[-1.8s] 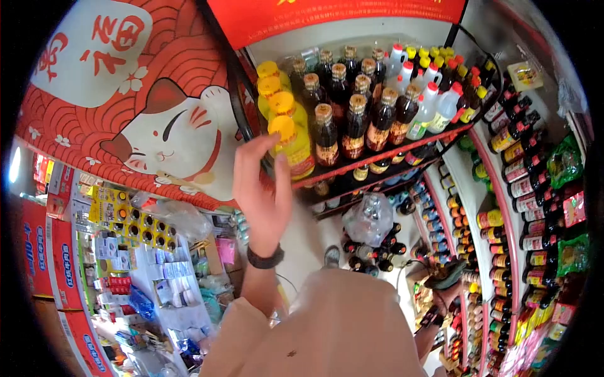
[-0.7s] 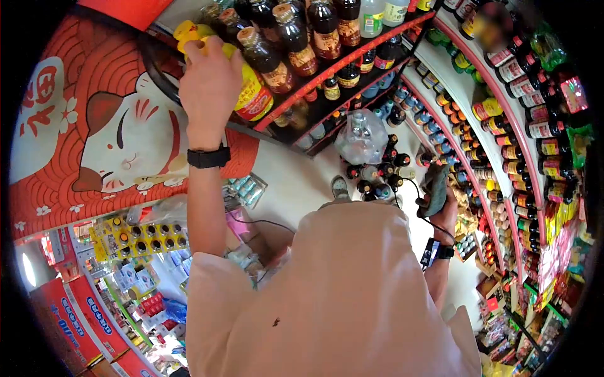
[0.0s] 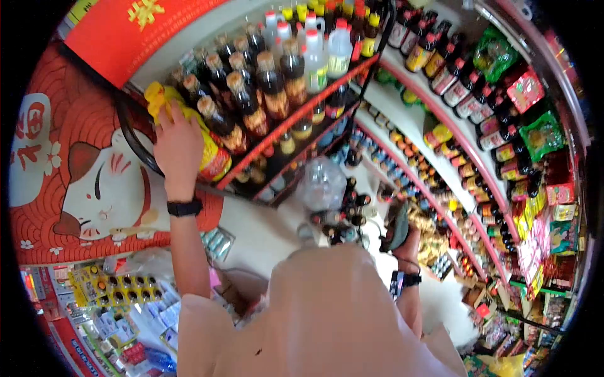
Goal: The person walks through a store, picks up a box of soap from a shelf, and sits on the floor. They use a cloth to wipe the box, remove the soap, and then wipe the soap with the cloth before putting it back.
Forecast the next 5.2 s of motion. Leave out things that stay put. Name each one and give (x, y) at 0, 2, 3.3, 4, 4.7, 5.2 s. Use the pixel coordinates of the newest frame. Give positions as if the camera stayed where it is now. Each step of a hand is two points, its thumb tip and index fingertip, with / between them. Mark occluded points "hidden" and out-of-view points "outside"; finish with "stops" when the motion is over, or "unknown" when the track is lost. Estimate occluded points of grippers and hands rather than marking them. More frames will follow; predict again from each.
dark green cloth: (397, 227) hidden (363, 216) (359, 213) (357, 217) (347, 203)
left hand: (192, 118)/(173, 100) (182, 121)/(165, 104) (198, 128)/(177, 109) (130, 153)/(111, 145) (141, 145)/(138, 138) (151, 138)/(125, 142)
right hand: (407, 222)/(397, 219) (379, 201)/(369, 198) (372, 209)/(361, 205) (369, 198)/(356, 200) (360, 203)/(350, 204) (348, 191)/(340, 194)

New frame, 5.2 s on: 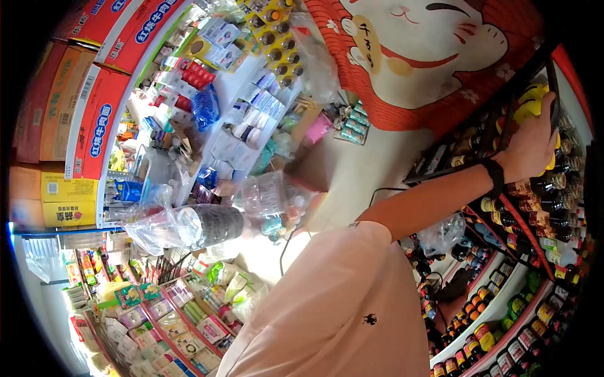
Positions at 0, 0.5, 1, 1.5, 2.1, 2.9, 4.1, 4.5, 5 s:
dark green cloth: (455, 286) (448, 290) (439, 311) (407, 336) (354, 311) (214, 310) (141, 262) (132, 225) (130, 193)
left hand: (553, 135)/(544, 92) (554, 138)/(546, 93) (437, 239)/(438, 219) (293, 311)/(292, 312) (293, 331)/(296, 327) (210, 309)/(213, 305) (174, 276)/(176, 278) (90, 222)/(91, 218) (84, 190)/(84, 185)
right hand: (466, 285)/(461, 277) (459, 290)/(456, 280) (444, 309)/(444, 300) (406, 335)/(413, 328) (362, 307)/(355, 300) (209, 302)/(209, 301) (137, 257)/(141, 257) (130, 220)/(133, 222) (128, 188)/(131, 189)

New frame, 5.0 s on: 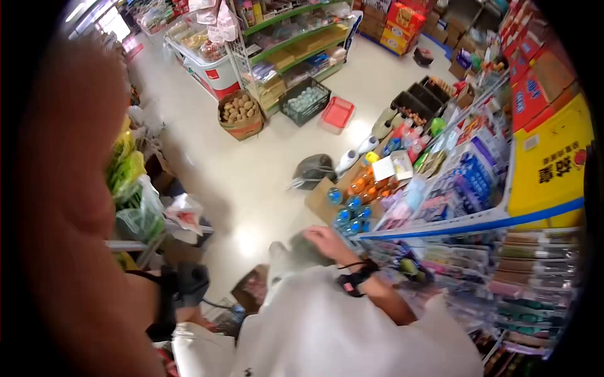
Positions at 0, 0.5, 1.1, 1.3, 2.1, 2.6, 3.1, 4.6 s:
dark green cloth: (307, 250) (272, 169) hidden hidden (352, 81) (388, 86) (412, 91) hidden
left hand: (223, 239)/(223, 206) (145, 100)/(153, 96) (223, 17)/(225, 19) (251, 3)/(252, 5) outside outside outside (420, 21)/(420, 22)
right hand: (305, 235)/(304, 237) (272, 149)/(272, 155) (283, 87)/(283, 92) (300, 69)/(300, 76) (363, 79)/(359, 80) (342, 121)/(341, 129) (415, 89)/(414, 92) (414, 60)/(413, 63)

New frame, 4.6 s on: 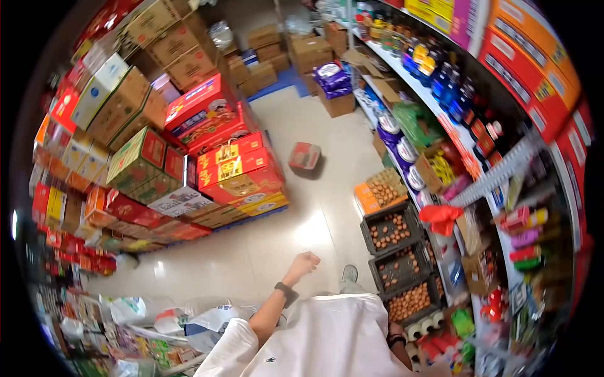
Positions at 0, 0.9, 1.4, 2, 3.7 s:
left hand: (316, 260)/(319, 261) (280, 167)/(281, 170) (300, 142)/(301, 145) (315, 115)/(311, 120) (326, 82)/(328, 85)
right hand: (388, 323)/(389, 325) (362, 232)/(365, 239) (370, 196)/(370, 199) (373, 129)/(374, 137) (355, 118)/(356, 124)

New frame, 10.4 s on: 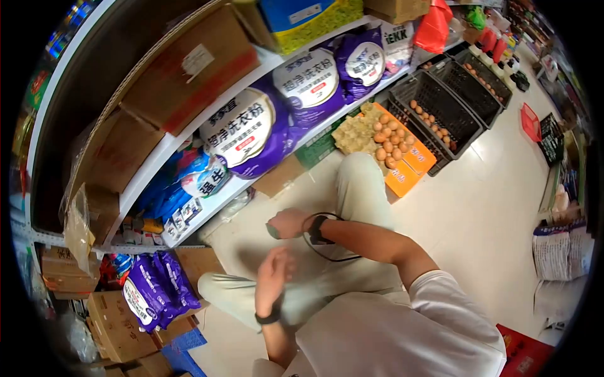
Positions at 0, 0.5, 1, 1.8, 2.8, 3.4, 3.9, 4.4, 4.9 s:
dark green cloth: (275, 228) (252, 241) (239, 270) (243, 263) (246, 266) (251, 278) (264, 276) (274, 293) (302, 276)
left hand: (283, 255)/(288, 250) (297, 308)/(291, 300) (283, 326)/(278, 319) (333, 362)/(337, 359) outside outside outside (336, 364)/(337, 361) (322, 338)/(316, 334)
right hand: (282, 234)/(279, 230) (262, 246)/(257, 240) (231, 270)/(229, 267) (236, 259)/(234, 257) (235, 260)/(236, 259) (240, 273)/(239, 271) (255, 270)/(254, 270) (267, 291)/(263, 281) (307, 276)/(290, 256)

